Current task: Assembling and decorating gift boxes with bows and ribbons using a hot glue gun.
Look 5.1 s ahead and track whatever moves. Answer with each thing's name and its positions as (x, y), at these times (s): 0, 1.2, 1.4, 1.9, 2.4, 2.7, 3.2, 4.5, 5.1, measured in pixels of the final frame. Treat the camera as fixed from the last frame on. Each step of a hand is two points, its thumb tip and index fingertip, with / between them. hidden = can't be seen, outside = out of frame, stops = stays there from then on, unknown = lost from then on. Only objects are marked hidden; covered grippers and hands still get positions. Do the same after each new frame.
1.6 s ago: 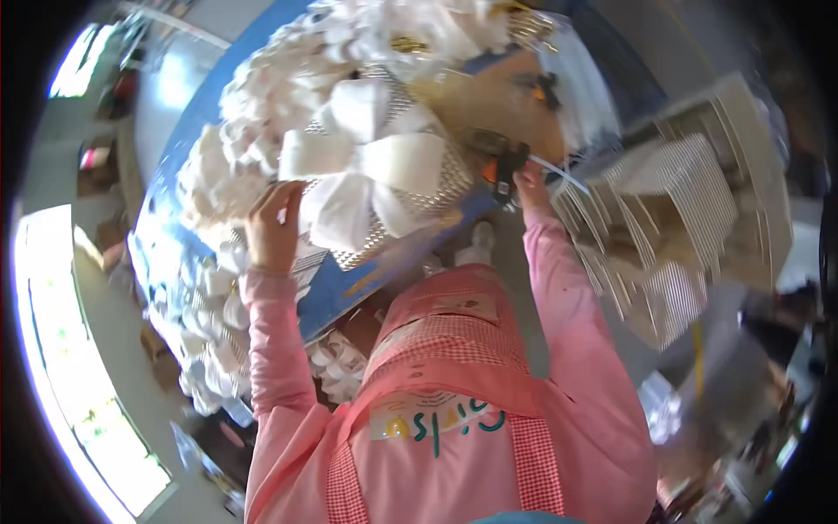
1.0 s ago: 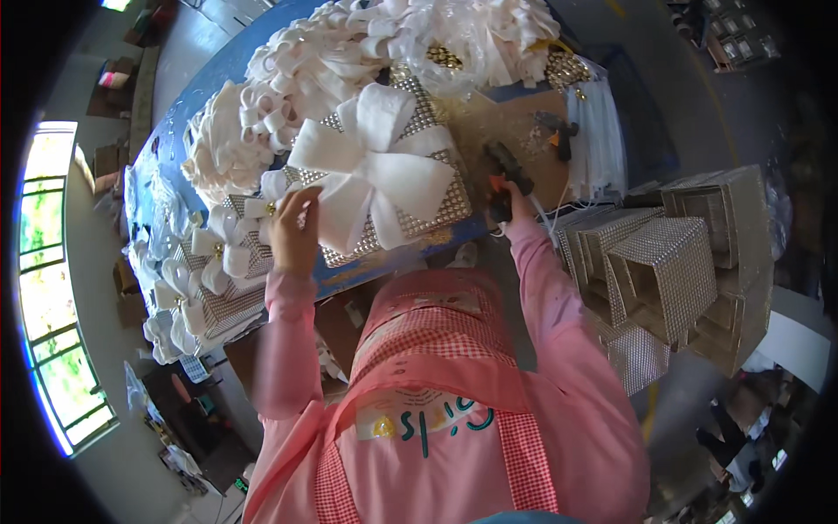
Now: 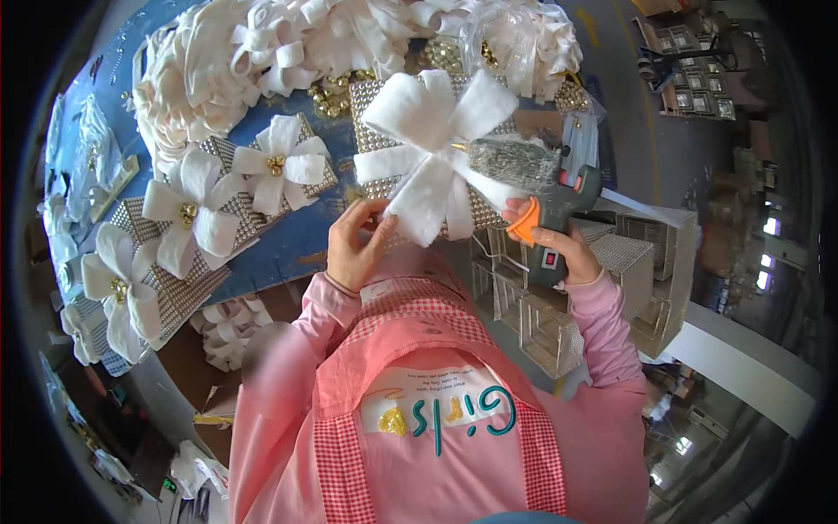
left hand: (399, 220)/(395, 205) (612, 251)/(638, 226) (494, 232)/(510, 212) (410, 223)/(403, 195) (411, 223)/(406, 199) (408, 220)/(404, 198) (408, 219)/(403, 197) (400, 209)/(395, 193) (408, 218)/(403, 199)
right hand: (545, 229)/(532, 203) (539, 236)/(543, 215) (544, 226)/(546, 210) (529, 206)/(530, 200) (532, 222)/(535, 217) (531, 209)/(532, 205) (529, 215)/(533, 209) stops

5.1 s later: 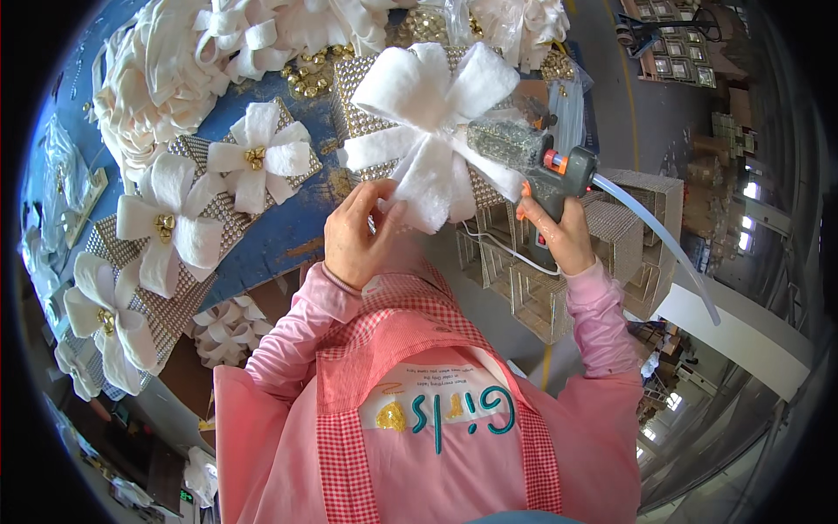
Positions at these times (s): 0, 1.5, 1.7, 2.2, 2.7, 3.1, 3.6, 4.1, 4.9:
hot glue gun with orange trigger: (537, 161) (491, 148) (506, 151) hidden hidden hidden hidden hidden hidden
cluster of gold bells: hidden hidden hidden hidden (371, 111) (424, 277) (495, 265) (451, 225) (445, 215)
left hand: (408, 209)/(400, 189) (292, 156)/(293, 153) (299, 71)/(304, 64) (307, 95)/(307, 94) (374, 141)/(379, 120) (384, 247)/(403, 241) (297, 149)/(292, 145) (397, 225)/(389, 175) (432, 210)/(437, 183)
right hand: (534, 201)/(532, 195) (496, 166)/(499, 166) (512, 184)/(511, 176) (509, 259)/(510, 255) (620, 192)/(615, 160) (445, 247)/(430, 249) (522, 238)/(505, 242) (492, 188)/(464, 194) (481, 206)/(464, 189)

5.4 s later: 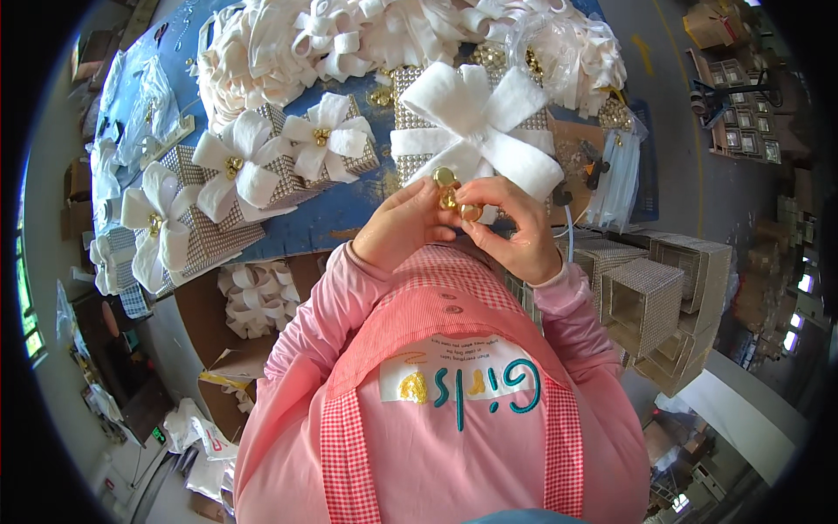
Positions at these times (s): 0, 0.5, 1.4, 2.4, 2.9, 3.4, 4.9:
cluster of gold bells: (453, 195) (459, 199) (461, 187) (467, 182) (468, 177) (469, 172) (476, 153)
left hand: (433, 180)/(467, 188) (444, 188)/(457, 180) (459, 176)/(460, 163) (460, 174)/(465, 155) (465, 184)/(466, 153) (460, 178)/(463, 152) (473, 153)/(475, 133)
right hand: (480, 221)/(477, 198) (482, 212)/(487, 178) (488, 201)/(486, 174) (495, 199)/(489, 172) (495, 194)/(491, 168) (493, 189)/(492, 163) (502, 171)/(503, 144)

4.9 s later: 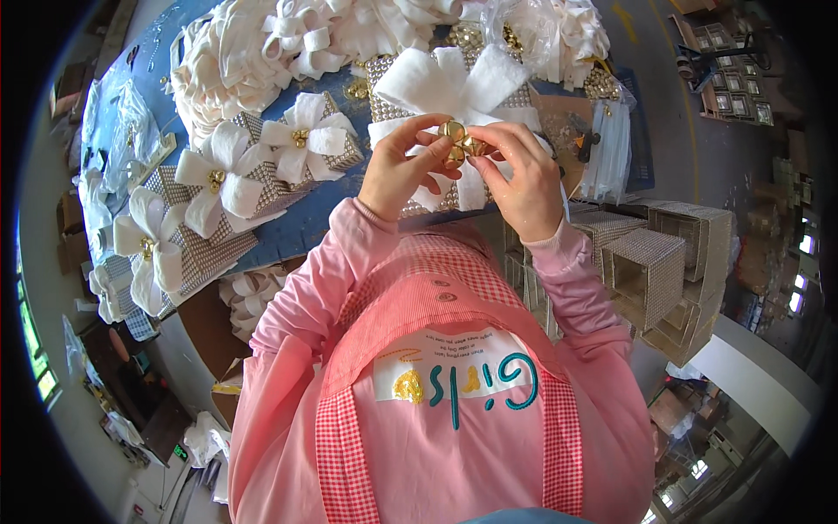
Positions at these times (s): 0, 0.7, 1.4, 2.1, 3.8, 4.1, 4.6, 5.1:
cluster of gold bells: (458, 143) (461, 125) (454, 112) stops
left hand: (455, 144)/(455, 122) (465, 127)/(460, 104) (452, 104)/(454, 92) (456, 111)/(461, 101) (457, 127)/(465, 109) stops
right hand: (487, 160)/(485, 132) (489, 142)/(487, 117) (478, 124)/(478, 106) (479, 127)/(481, 107) (476, 123)/(478, 113) stops

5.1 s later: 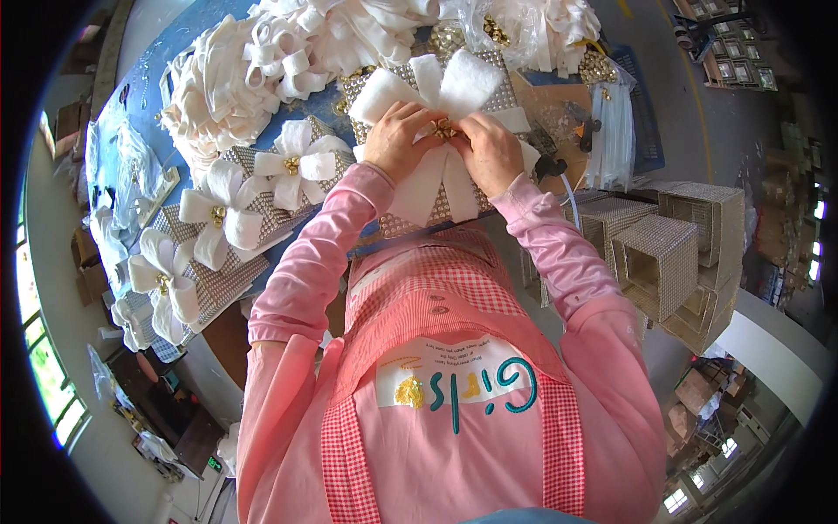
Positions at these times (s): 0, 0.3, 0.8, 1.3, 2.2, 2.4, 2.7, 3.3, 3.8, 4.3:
cluster of gold bells: (444, 128) (443, 128) (437, 126) (442, 123) (446, 138) (451, 149) (475, 154) (453, 139) (436, 157) (436, 157)
left hand: (446, 139)/(450, 117) (447, 139)/(450, 117) (436, 132)/(439, 111) (438, 126)/(443, 107) (449, 138)/(453, 123) (451, 146)/(455, 134) (481, 150)/(483, 136) (456, 137)/(460, 128) (386, 134)/(389, 121) (324, 170)/(324, 166)
right hand: (467, 139)/(465, 130) (467, 139)/(467, 130) (469, 134)/(465, 129) (472, 131)/(466, 124) (467, 144)/(468, 134) (472, 149)/(471, 140) (497, 155)/(496, 142) (476, 143)/(476, 133) (514, 152)/(513, 136) (400, 304)/(396, 299)

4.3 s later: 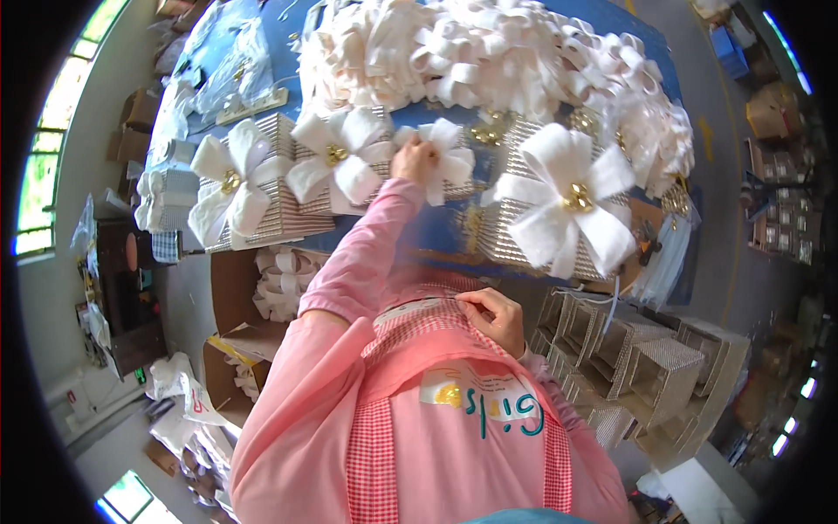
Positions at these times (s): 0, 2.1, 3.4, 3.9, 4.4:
large studded gift box with white bow: (245, 185) (378, 399) outside (448, 486) hidden
medium studded gift box with white bow: (339, 160) (387, 296) (413, 492) (393, 457) hidden
small studded gift box with white bow: (436, 160) (407, 228) (371, 494) (357, 462) hidden
right hand: (474, 302)/(473, 295) (396, 224)/(388, 235) (358, 497)/(363, 495) (344, 467)/(348, 463) unknown

